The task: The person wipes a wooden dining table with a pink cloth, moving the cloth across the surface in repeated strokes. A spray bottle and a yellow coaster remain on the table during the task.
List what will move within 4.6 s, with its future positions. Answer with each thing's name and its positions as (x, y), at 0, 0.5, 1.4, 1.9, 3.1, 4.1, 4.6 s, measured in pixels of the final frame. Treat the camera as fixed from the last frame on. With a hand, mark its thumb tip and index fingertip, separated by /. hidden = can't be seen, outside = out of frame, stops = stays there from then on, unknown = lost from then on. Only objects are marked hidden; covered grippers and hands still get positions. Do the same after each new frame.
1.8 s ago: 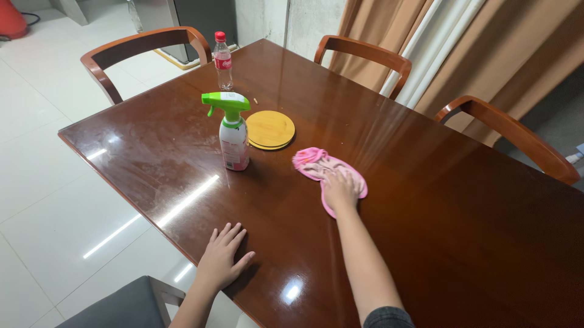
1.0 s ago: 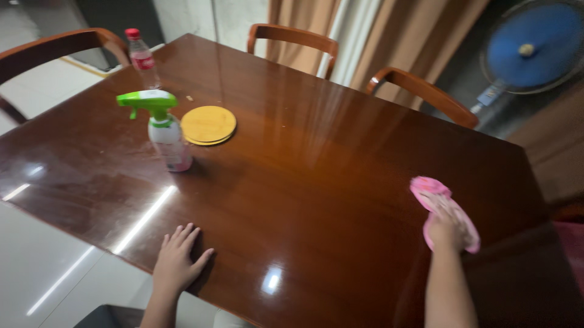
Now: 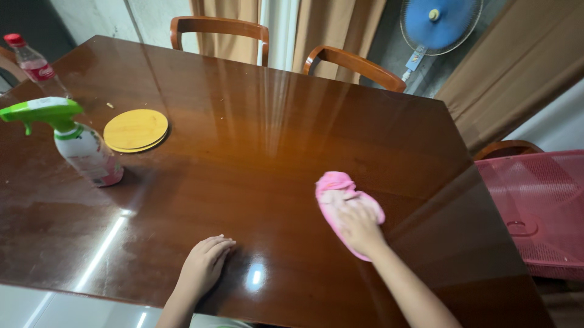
pink cloth: (348, 210) (256, 236) (232, 242) (231, 245) (250, 220) (259, 209) (267, 221)
left hand: (229, 250)/(231, 242) (225, 272)/(219, 245) (216, 261)/(200, 239) (216, 267)/(197, 244) (243, 239)/(220, 227) (263, 226)/(235, 222) (260, 207)/(242, 203)
right hand: (341, 226)/(340, 212) (263, 267)/(253, 245) (236, 266)/(228, 245) (231, 271)/(225, 241) (254, 239)/(247, 219) (265, 227)/(258, 205) (264, 244)/(270, 225)

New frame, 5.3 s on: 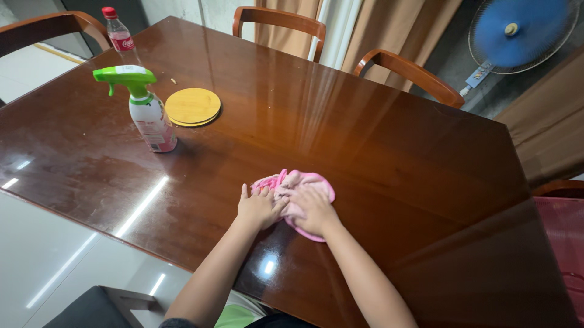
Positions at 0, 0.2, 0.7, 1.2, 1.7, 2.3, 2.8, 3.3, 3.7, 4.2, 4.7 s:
pink cloth: (296, 198) (293, 201) (275, 214) (231, 230) (217, 242) (275, 250) (408, 217) (381, 232) (300, 246) (361, 242) (500, 271)
left hand: (287, 202)/(272, 188) (281, 209)/(262, 200) (254, 200)/(246, 184) (212, 233)/(200, 213) (194, 243)/(189, 225) (231, 252)/(230, 228) (258, 254)/(257, 228) (267, 261)/(266, 227) (269, 275)/(266, 226) (289, 271)/(296, 241) (346, 295)/(356, 262)
right hand: (292, 219)/(291, 197) (294, 212)/(297, 195) (273, 247)/(271, 221) (248, 267)/(232, 248) (228, 271)/(215, 255) (279, 279)/(275, 253) (403, 228)/(411, 212) (353, 245)/(367, 225) (288, 283)/(291, 252) (355, 261)/(363, 244) (480, 272)/(488, 261)

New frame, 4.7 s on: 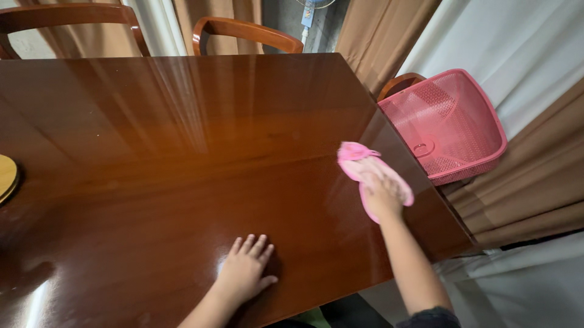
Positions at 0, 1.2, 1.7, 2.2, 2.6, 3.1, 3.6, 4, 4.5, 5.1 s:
pink cloth: (375, 179) (311, 174) (201, 225) (182, 246) (182, 223) (168, 201) (160, 194) (150, 234) (113, 327) (153, 318)
left hand: (273, 280)/(269, 244) (268, 282)/(268, 252) (214, 255)/(199, 228) (209, 257)/(180, 220) (208, 232)/(186, 204) (178, 195)/(173, 180) (171, 188)/(162, 174) (162, 233)/(152, 211) (135, 325)/(113, 293) (190, 320)/(158, 284)
right hand: (364, 187)/(366, 175) (291, 187)/(297, 169) (207, 271)/(197, 238) (203, 268)/(190, 234) (201, 236)/(193, 199) (186, 207)/(186, 173) (179, 201)/(179, 169) (167, 247)/(173, 208) outside/(124, 309) outside/(179, 291)

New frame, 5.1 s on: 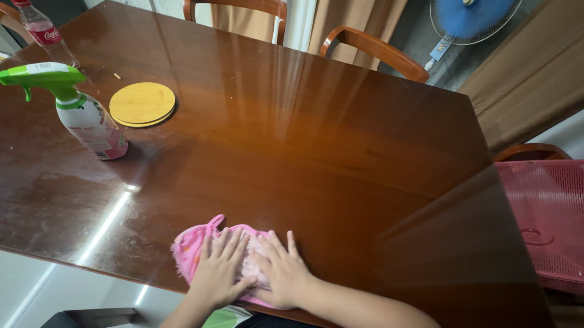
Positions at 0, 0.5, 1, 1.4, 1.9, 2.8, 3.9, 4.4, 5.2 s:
pink cloth: (230, 261) (317, 222) (402, 197) (333, 185) (208, 246) (196, 243) (195, 231) (191, 206) (227, 235)
left hand: (255, 279)/(243, 235) (285, 268)/(278, 224) (279, 263)/(270, 223) (278, 260)/(270, 216) (228, 243)/(213, 208) (194, 244)/(175, 221) (188, 216)/(167, 196) (188, 197)/(167, 178) (226, 231)/(202, 207)
right hand: (253, 294)/(254, 250) (330, 238)/(344, 212) (404, 204)/(426, 195) (322, 205)/(334, 186) (226, 284)/(220, 241) (208, 276)/(214, 225) (205, 262)/(216, 217) (198, 234)/(207, 195) (243, 267)/(250, 224)

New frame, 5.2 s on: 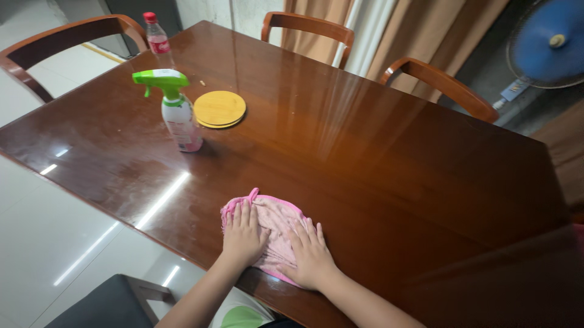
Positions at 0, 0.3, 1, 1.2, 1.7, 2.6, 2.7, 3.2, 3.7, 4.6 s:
pink cloth: (269, 235) (311, 248) (443, 288) (473, 288) (465, 239) (307, 183) (300, 191) (311, 197) (351, 187) (540, 283)
left hand: (268, 231)/(251, 205) (308, 243)/(295, 214) (361, 284)/(373, 252) (355, 275)/(360, 243) (332, 231)/(333, 210) (291, 181)/(286, 169) (291, 181)/(286, 168) (305, 189)/(299, 168) (310, 204)/(307, 181) (310, 204)/(308, 185)
right hand: (280, 268)/(292, 229) (317, 283)/(334, 245) (454, 301)/(477, 288) (488, 298)/(497, 279) (452, 227)/(478, 229) (298, 189)/(303, 168) (288, 199)/(296, 175) (302, 204)/(312, 181) (342, 183)/(358, 173) (532, 269)/(547, 281)

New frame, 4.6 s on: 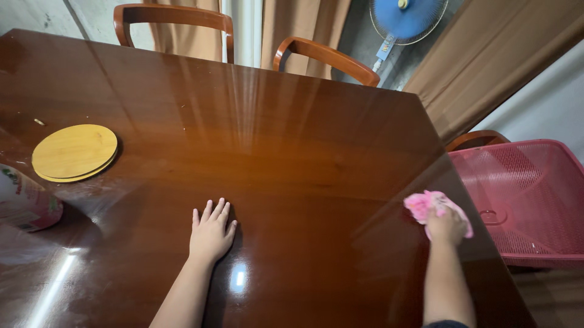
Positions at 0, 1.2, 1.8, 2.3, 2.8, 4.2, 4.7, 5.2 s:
pink cloth: (438, 212) (231, 164) (204, 190) (166, 246) (120, 292) (18, 277) (135, 291) (38, 257)
left hand: (235, 222)/(226, 201) (226, 211)/(204, 191) (227, 232)/(190, 215) (197, 304)/(148, 288) (172, 291)/(126, 271) (86, 282)/(36, 255) (184, 319)/(156, 270) (96, 251)/(40, 233)
right hand: (431, 203)/(442, 209) (226, 168)/(226, 153) (200, 197)/(198, 178) (168, 256)/(162, 222) (155, 240)/(147, 221) (149, 257)/(143, 229) (152, 250)/(153, 216) (149, 253)/(147, 222)

